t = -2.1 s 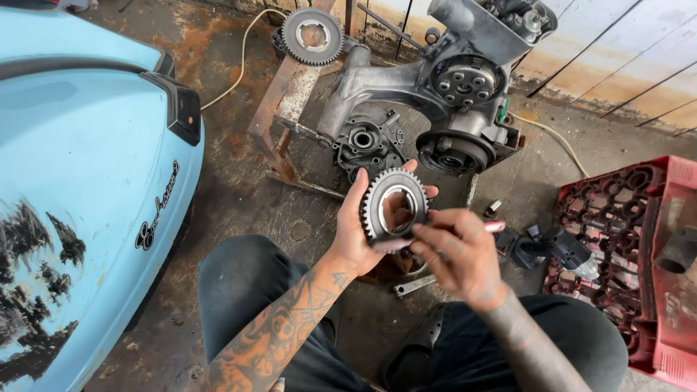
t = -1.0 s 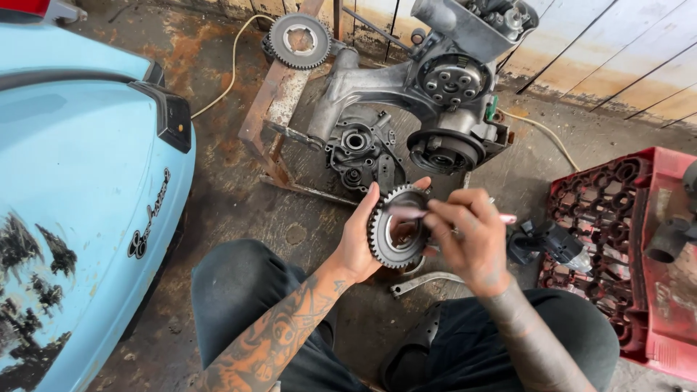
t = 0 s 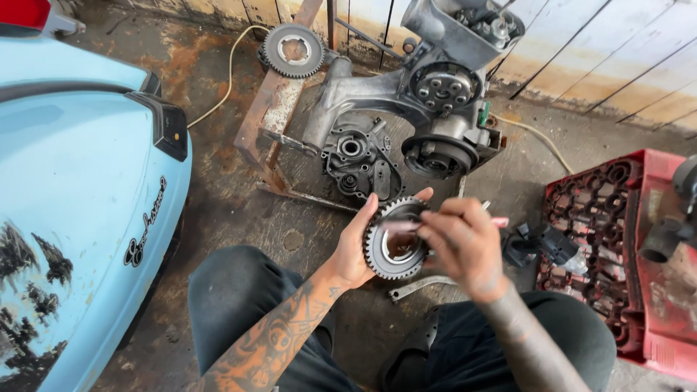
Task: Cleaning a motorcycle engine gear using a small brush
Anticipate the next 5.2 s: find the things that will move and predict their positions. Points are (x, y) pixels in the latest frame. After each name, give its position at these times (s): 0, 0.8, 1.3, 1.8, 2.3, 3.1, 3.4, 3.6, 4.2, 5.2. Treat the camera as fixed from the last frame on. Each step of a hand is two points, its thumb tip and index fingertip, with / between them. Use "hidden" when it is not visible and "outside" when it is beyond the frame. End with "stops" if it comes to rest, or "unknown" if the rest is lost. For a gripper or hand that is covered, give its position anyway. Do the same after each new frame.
toothed steel ring gear: (399, 237) (394, 235) (389, 229) (390, 230) (388, 221) (360, 199) (364, 203) (370, 206) (384, 222) (391, 233)
small red-handled brush: (440, 224) (455, 212) (462, 210) (465, 208) (467, 208) (424, 240) (428, 239) (461, 198) (467, 209) (477, 205)
left hand: (370, 197)/(424, 196) (356, 188)/(422, 183) (351, 186)/(411, 176) (347, 185)/(412, 175) (346, 181)/(406, 169) (304, 171)/(366, 147) (313, 170)/(372, 154) (321, 171)/(381, 157) (340, 179)/(401, 178) (354, 183)/(419, 194)
right hand: (423, 227)/(424, 215) (442, 214)/(443, 204) (443, 208)/(447, 198) (447, 207)/(450, 199) (448, 207)/(452, 200) (405, 244)/(406, 232) (410, 245)/(412, 235) (454, 197)/(457, 193) (453, 210)/(452, 203) (467, 210)/(462, 199)

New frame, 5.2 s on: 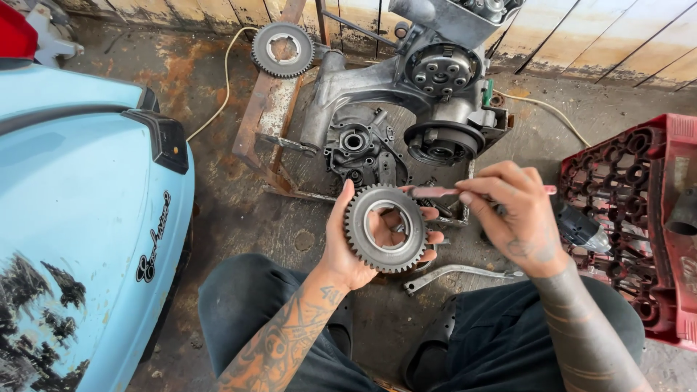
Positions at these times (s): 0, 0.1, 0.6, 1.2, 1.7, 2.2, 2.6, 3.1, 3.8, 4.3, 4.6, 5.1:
toothed steel ring gear: (387, 228) (388, 229) (397, 238) (386, 224) (381, 221) (367, 211) (377, 223) (356, 209) (366, 215) (390, 217) (377, 218) (374, 218)
small red-handled brush: (474, 192) (463, 200) (445, 215) (437, 208) (438, 210) (429, 232) (423, 234) (464, 210) (436, 230) (447, 229) (438, 237) (431, 245)
left hand: (345, 180)/(412, 185) (347, 178)/(418, 184) (361, 190)/(428, 195) (347, 187)/(401, 176) (338, 183)/(401, 171) (319, 183)/(377, 154) (329, 197)/(385, 162) (304, 181)/(366, 146) (345, 212)/(362, 157) (398, 240)/(397, 172) (373, 218)/(384, 166) (367, 216)/(378, 161)
right hand: (464, 197)/(457, 186) (449, 203)/(447, 195) (431, 219)/(427, 211) (421, 216)/(415, 209) (422, 215)/(418, 203) (412, 236)/(408, 231) (407, 238)/(405, 229) (464, 217)/(459, 202) (430, 235)/(418, 226) (434, 231)/(425, 223) (429, 240)/(416, 234) (422, 252)/(411, 247)

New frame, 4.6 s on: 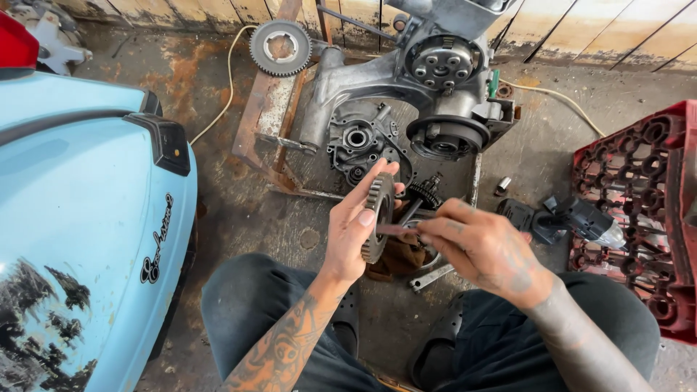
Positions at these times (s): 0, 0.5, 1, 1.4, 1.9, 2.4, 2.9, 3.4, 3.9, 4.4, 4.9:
toothed steel ring gear: (377, 217) (374, 216) (372, 216) (382, 226) (385, 236) (391, 243) (383, 228) (391, 232) (394, 228) (398, 217) (376, 204)
small red-handled brush: (440, 234) (433, 243) (447, 223) (461, 214) (456, 240) (460, 235) (457, 227) (472, 215) (475, 214) (453, 232) (444, 248)
left hand: (372, 216)/(383, 163) (365, 215)/(377, 158) (353, 194)/(384, 161) (363, 185)/(399, 178) (373, 185)/(398, 201) (401, 196)/(402, 199) (362, 181)/(399, 192) (368, 187)/(412, 196) (376, 189)/(416, 199) (412, 235)/(408, 174) (369, 221)/(383, 154)
right hand: (431, 237)/(418, 232) (424, 250)/(412, 244) (433, 226)/(430, 220) (435, 212)/(434, 207) (432, 241)/(432, 245) (432, 237)/(429, 238) (437, 221)/(429, 219) (444, 211)/(447, 215) (445, 212)/(443, 215) (449, 226)/(434, 225) (430, 259)/(421, 223)

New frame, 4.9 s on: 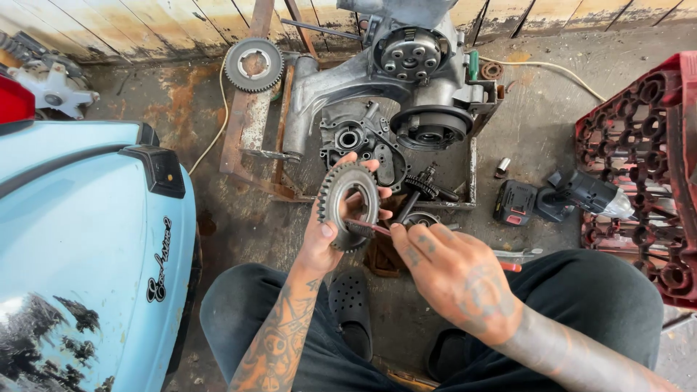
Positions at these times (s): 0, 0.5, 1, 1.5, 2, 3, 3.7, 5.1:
toothed steel ring gear: (348, 206) (356, 215) (343, 201) (338, 209) (347, 212) (378, 227) (360, 211) (407, 218)
small red-handled brush: (419, 242) (423, 239) (448, 245) (423, 222) (461, 194) (441, 211) (523, 115) (466, 195)
left hand: (338, 225)/(354, 154) (350, 249)/(363, 161) (356, 218)/(336, 148) (342, 234)/(346, 157) (309, 190)/(354, 166) (356, 194)/(396, 191) (320, 186)/(370, 167) (368, 211)/(423, 208)
right hand: (408, 254)/(392, 219) (409, 253)/(390, 222) (440, 262)/(413, 238) (423, 231)/(396, 207) (447, 192)/(434, 185) (428, 213)/(417, 214) (524, 126)/(525, 117) (426, 212)/(419, 199)

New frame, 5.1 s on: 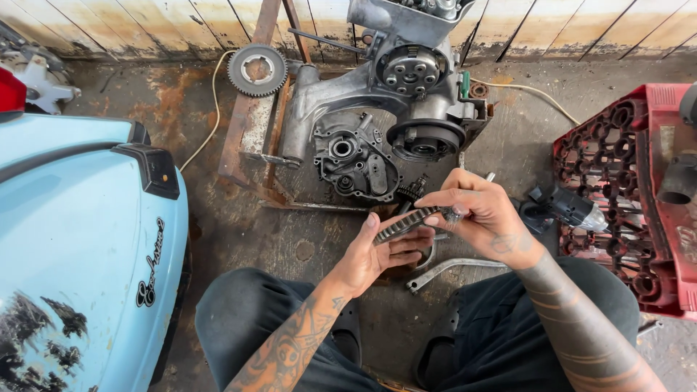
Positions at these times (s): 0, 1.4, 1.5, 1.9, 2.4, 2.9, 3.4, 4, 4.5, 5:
toothed steel ring gear: (408, 222) (361, 197) (360, 197) (336, 199) (360, 207) (312, 196) (345, 204) (357, 206) (374, 213) (380, 214)
small red-handled brush: (466, 201) (442, 215) (439, 216) (420, 234) (397, 242) (406, 233) (405, 236) (426, 213) (472, 180) (451, 190)
left hand: (371, 214)/(421, 215) (341, 226)/(373, 179) (338, 226)/(378, 180) (306, 231)/(360, 183) (337, 241)/(379, 184) (270, 219)/(344, 169) (320, 241)/(369, 188) (324, 217)/(381, 191) (344, 214)/(400, 203) (336, 202)/(420, 212)
right hand: (428, 217)/(421, 204) (443, 224)/(425, 214) (437, 223)/(421, 207) (412, 232)/(391, 229) (392, 250)/(374, 232) (418, 247)/(397, 224) (401, 235)/(385, 228) (419, 214)/(408, 212) (455, 181)/(452, 176) (442, 192)/(430, 187)

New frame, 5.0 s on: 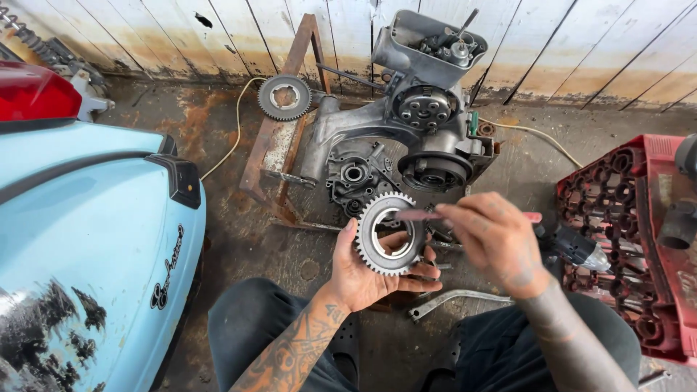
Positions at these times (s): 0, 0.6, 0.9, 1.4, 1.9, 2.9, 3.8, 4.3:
toothed steel ring gear: (390, 233) (391, 230) (410, 230) (420, 233) (420, 249) (291, 97) (289, 101) (290, 103)
small red-handled brush: (460, 216) (452, 220) (458, 216) (467, 216) (464, 213) (513, 182) stops
left hand: (349, 219)/(428, 235) (413, 275)/(370, 190) (415, 246)/(385, 195) (396, 227)/(394, 222) (405, 234)/(407, 243) (268, 85)/(274, 87) (276, 95)/(262, 89) (275, 95)/(263, 100)
right hand: (450, 217)/(439, 212) (448, 222)/(422, 207) (437, 220)/(436, 223) (444, 226)/(442, 227) (436, 231)/(439, 226) (499, 194)/(487, 192) stops

